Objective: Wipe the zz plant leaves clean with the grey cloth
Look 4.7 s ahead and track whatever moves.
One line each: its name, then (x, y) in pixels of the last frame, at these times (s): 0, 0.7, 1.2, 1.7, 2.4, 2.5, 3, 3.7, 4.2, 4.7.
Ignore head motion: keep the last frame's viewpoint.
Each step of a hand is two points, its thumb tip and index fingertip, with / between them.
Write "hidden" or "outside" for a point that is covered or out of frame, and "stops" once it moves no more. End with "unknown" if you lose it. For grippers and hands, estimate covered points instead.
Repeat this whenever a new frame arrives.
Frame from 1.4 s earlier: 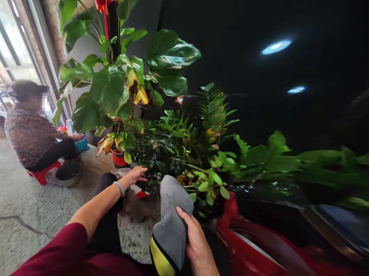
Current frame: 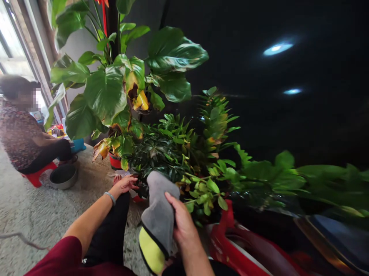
grey and yellow cloth: (158, 219) (171, 173) (166, 178) (164, 183) (147, 181) (149, 203) (149, 203) (167, 194) (163, 194) (159, 195)
right hand: (164, 194)/(162, 194) (170, 173)/(171, 172) (164, 173)/(165, 172) (163, 176)/(162, 174) (148, 169)/(147, 172) (146, 184)/(146, 185) (146, 188)/(146, 189) (169, 176)/(165, 179) (160, 184)/(159, 183) (156, 181)/(156, 181)

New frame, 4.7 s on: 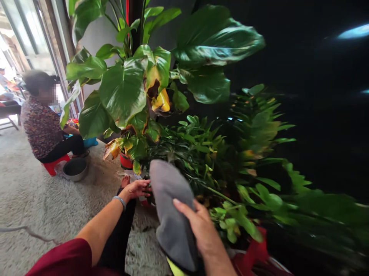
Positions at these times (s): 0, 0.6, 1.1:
grey and yellow cloth: (174, 215) (183, 211) (170, 218)
right hand: (171, 198)/(171, 196) (195, 202)/(192, 202) (169, 202)/(166, 200)

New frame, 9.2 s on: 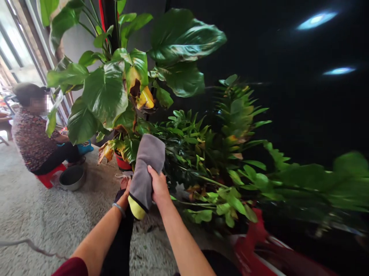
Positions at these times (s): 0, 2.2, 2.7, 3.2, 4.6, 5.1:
grey and yellow cloth: (146, 175) (146, 204) (152, 200) (170, 191) (153, 188) (170, 196)
right hand: (148, 170)/(147, 169) (145, 186)/(144, 186) (151, 185)/(151, 184) (171, 184)/(172, 185) (151, 178)/(151, 177) (165, 179)/(164, 178)

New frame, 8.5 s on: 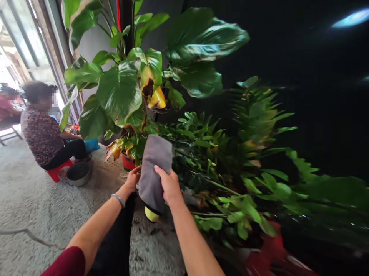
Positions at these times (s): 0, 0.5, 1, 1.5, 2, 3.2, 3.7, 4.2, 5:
grey and yellow cloth: (155, 175) (173, 199) (175, 221) (154, 196) (158, 193) (195, 195) (185, 199) (180, 201) (154, 179)
right hand: (155, 168)/(154, 166) (172, 185)/(170, 182) (175, 206)/(174, 201) (173, 196)/(174, 187) (181, 190)/(182, 185) unknown

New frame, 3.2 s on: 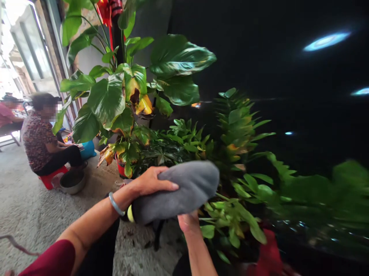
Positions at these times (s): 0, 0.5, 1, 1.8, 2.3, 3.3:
grey and yellow cloth: (173, 193) (166, 198) (161, 200) (141, 181) (153, 171) (176, 163)
left hand: (178, 188)/(175, 182) (171, 190)/(170, 184) (162, 194)/(162, 189) (143, 175)/(141, 172) (150, 170)/(148, 166) (173, 162)/(173, 158)

